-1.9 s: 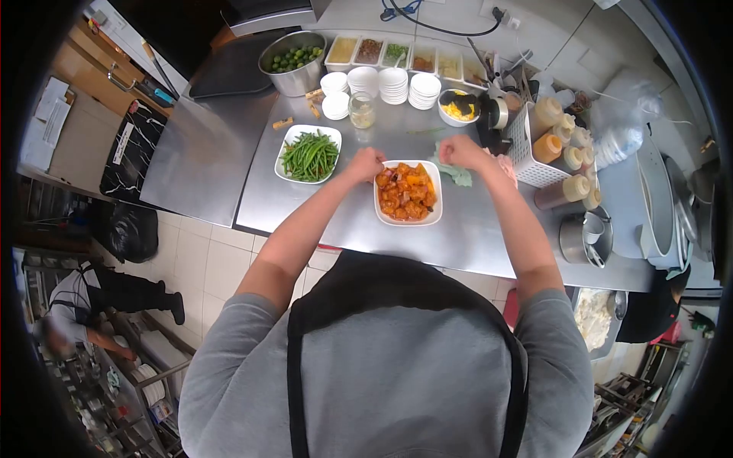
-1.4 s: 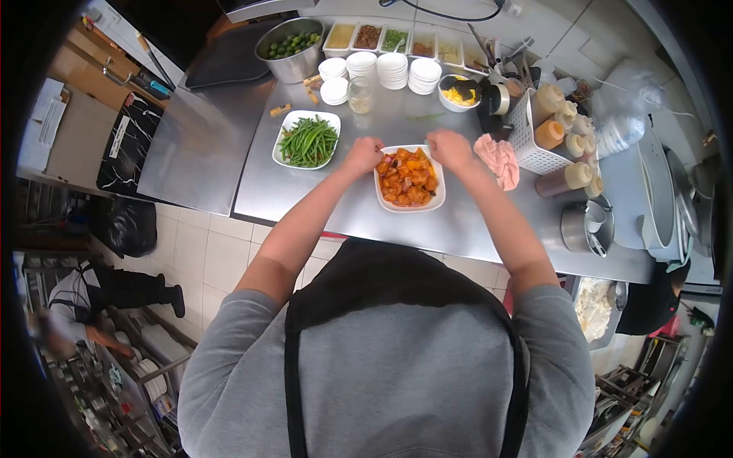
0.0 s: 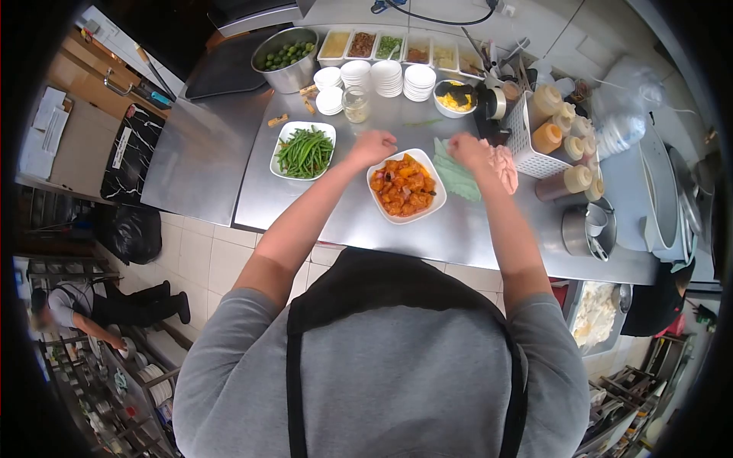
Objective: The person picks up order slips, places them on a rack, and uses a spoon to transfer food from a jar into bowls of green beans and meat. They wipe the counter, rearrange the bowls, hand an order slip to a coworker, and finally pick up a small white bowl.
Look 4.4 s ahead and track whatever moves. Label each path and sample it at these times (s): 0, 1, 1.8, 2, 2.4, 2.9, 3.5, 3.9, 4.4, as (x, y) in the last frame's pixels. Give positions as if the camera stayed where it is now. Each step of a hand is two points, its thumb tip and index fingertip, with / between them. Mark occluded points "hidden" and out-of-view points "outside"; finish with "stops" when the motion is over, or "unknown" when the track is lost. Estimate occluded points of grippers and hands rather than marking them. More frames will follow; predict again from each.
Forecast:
white square bowl of orange glazed meat: (405, 185) (407, 186) (407, 186) (407, 184) (407, 183) (405, 182) (369, 184) (378, 174) (419, 140)
light green cloth: (456, 174) (466, 166) (462, 190) (454, 191) (461, 188) (459, 197) (447, 164) (449, 202) (533, 236)
left hand: (394, 147)/(392, 138) (398, 151)/(398, 149) (397, 150)/(396, 147) (389, 150)/(386, 148) (459, 160)/(461, 149) (388, 152)/(389, 147) (338, 198)/(341, 184) (349, 189)/(355, 178) (387, 169)/(393, 165)
right hand: (448, 145)/(454, 141) (423, 151)/(422, 148) (454, 175)/(457, 170) (438, 163)/(443, 158) (465, 167)/(468, 157) (440, 165)/(445, 158) (440, 145)/(447, 126) (424, 192)/(410, 173) (527, 232)/(537, 221)

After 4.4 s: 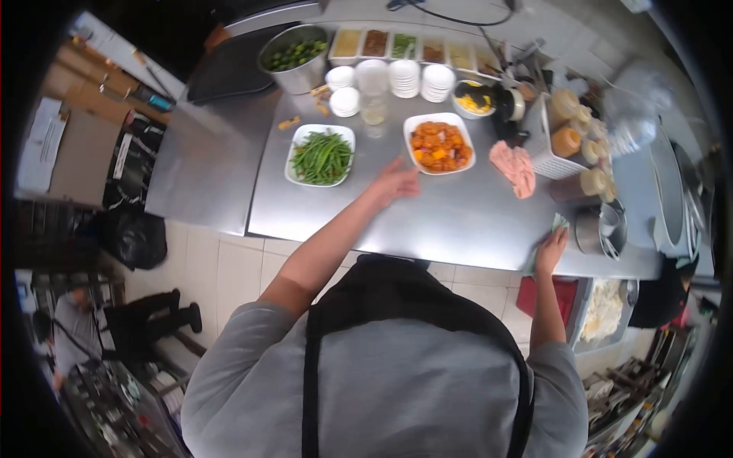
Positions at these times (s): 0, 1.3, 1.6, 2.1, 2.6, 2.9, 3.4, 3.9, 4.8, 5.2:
white square bowl of green beans: (321, 156) (313, 184) (313, 183) (314, 185) (315, 185) (315, 186) (316, 184) stops
light green cloth: (550, 237) (371, 200) (355, 187) (345, 167) (338, 164) (271, 172) (331, 158) (331, 158) (330, 145) (324, 140)
left hand: (409, 173)/(413, 169) (282, 188)/(287, 177) (282, 189)/(288, 177) (281, 185)/(289, 171) (283, 182)/(288, 178) (281, 177)/(286, 177) (283, 178)/(289, 174) (284, 177)/(288, 174) (289, 150)/(288, 140) (305, 149)/(307, 145)
right hand: (544, 234)/(553, 222) (340, 167)/(344, 164) (329, 153)/(328, 150) (315, 144)/(315, 142) (295, 144)/(293, 139) (283, 163)/(282, 159) (310, 148)/(308, 144) (310, 150)/(311, 143) (355, 150)/(355, 144) (350, 153)/(349, 154)

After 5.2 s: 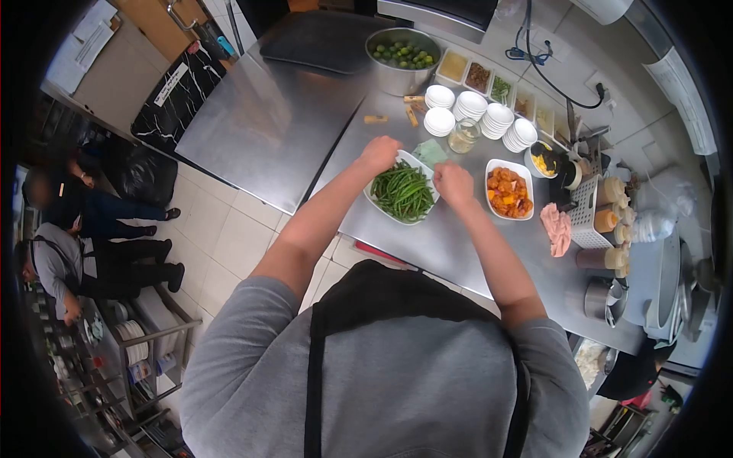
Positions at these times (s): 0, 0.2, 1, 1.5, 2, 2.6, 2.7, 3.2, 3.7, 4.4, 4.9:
white square bowl of green beans: (402, 188) (400, 189) (394, 184) (396, 183) (380, 166) (381, 156) (399, 165) (452, 193) stops
light green cloth: (432, 156) (432, 160) (434, 169) (435, 163) (412, 208) (338, 229) (374, 231) (539, 273) stops
white printed order slip: hidden hidden hidden hidden hidden hidden hidden outside outside (479, 207) (690, 164)
white printed order slip: hidden hidden hidden hidden hidden hidden hidden hidden hidden (458, 163) (480, 175)
left hand: (394, 153)/(397, 150) (384, 156)/(386, 152) (365, 190)/(372, 179) (367, 195)/(368, 181) (354, 184)/(354, 173) (349, 172)/(350, 158) (368, 176)/(366, 164) (420, 159)/(400, 144) outside (423, 160)/(477, 158) (477, 184)/(473, 148)
right hand: (440, 174)/(439, 174) (443, 187)/(447, 184) (429, 167)/(436, 168) (430, 183)/(437, 186) (412, 219)/(407, 203) (345, 239)/(337, 227) (373, 246)/(368, 229) (540, 273)/(548, 263) (574, 193)/(584, 180) (524, 209)/(523, 187) (699, 187)/(701, 179)

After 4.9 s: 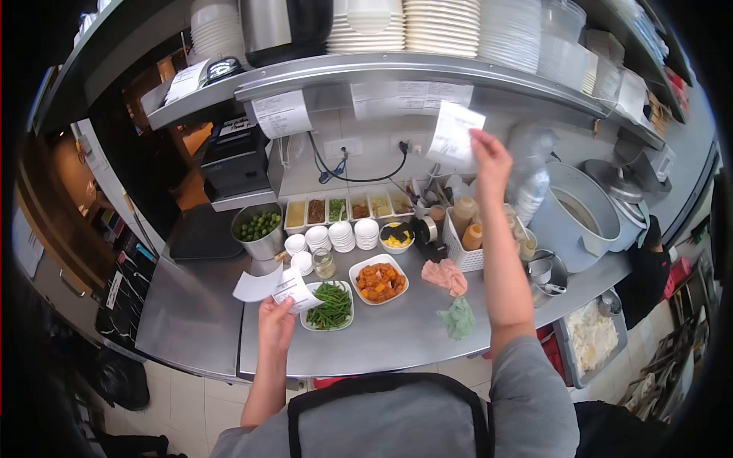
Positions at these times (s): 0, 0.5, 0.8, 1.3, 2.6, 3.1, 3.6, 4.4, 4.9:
white printed order slip: (456, 134) (484, 103) (484, 103) hidden hidden hidden hidden hidden hidden
white printed order slip: (257, 284) (337, 259) (413, 280) (494, 415) hidden hidden hidden hidden hidden
white printed order slip: (294, 292) (426, 243) (557, 302) hidden hidden hidden hidden hidden hidden
left hand: (292, 298)/(284, 278) (363, 280)/(348, 250) (421, 303)/(408, 246) (493, 429)/(505, 417) unknown
right hand: (475, 138)/(473, 129) (480, 177)/(488, 161) (435, 306)/(453, 276) outside/(506, 457) unknown

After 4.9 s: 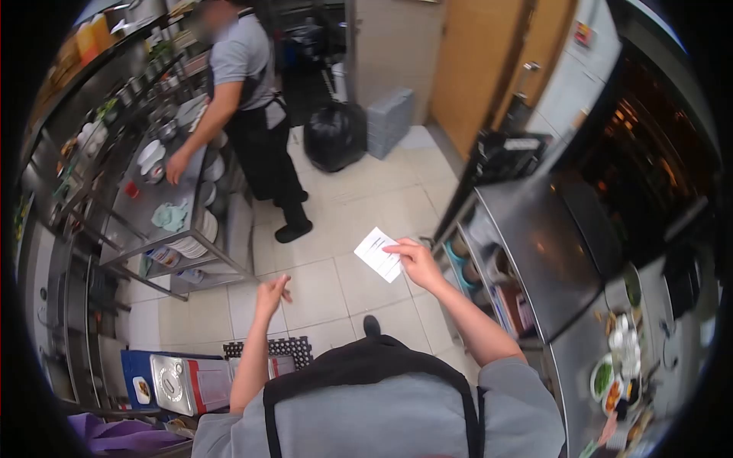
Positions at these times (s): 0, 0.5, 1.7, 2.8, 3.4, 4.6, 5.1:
white printed order slip: (380, 254) (208, 179) (133, 53) hidden outside hidden hidden
left hand: (285, 279)/(285, 276) (246, 344)/(233, 340) (212, 294)/(214, 300) (271, 294)/(271, 299) (292, 233)/(290, 239) (313, 219)/(314, 220) (396, 317)/(392, 316)
right hand: (401, 255)/(384, 249) (219, 175)/(208, 177) (138, 51)/(135, 47) (168, 99)/(164, 100) (343, 51)/(340, 50) (329, 100)/(326, 102) (312, 207)/(312, 216)

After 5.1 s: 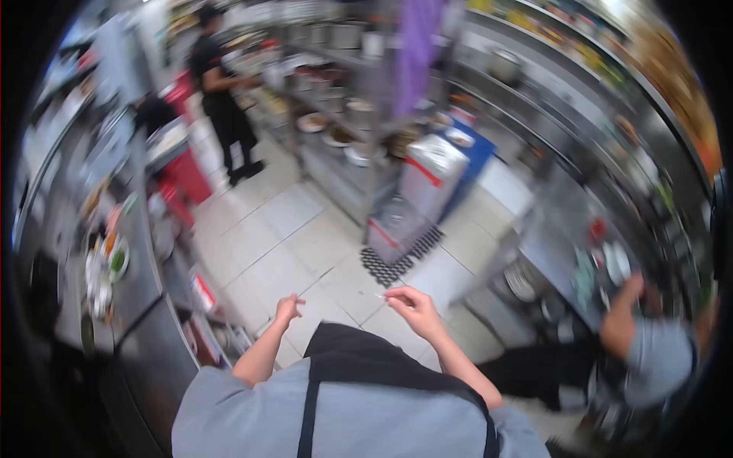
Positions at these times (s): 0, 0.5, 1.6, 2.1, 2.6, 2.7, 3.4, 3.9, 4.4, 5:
white square bowl of green beans: (119, 260) (119, 260) (119, 260) (119, 260) (118, 260) (119, 262) (127, 254) (129, 250) stops
wooden clothespin: hidden hidden hidden hidden hidden hidden hidden hidden (155, 195) (114, 225)
left hand: (296, 293)/(301, 297) (274, 288)/(253, 275) (166, 250)/(162, 248) (140, 261)/(138, 264) (123, 260)/(123, 270) (124, 263)/(124, 270) (136, 254)/(137, 259) (139, 250)/(139, 255) stops
right hand: (393, 297)/(388, 292) (345, 207)/(341, 206) (182, 174)/(183, 175) (143, 198)/(147, 196) (143, 209)/(144, 210) (148, 210)/(148, 211) (156, 188)/(157, 191) (151, 198)/(153, 203) (154, 193)/(155, 195) (111, 223)/(113, 222)

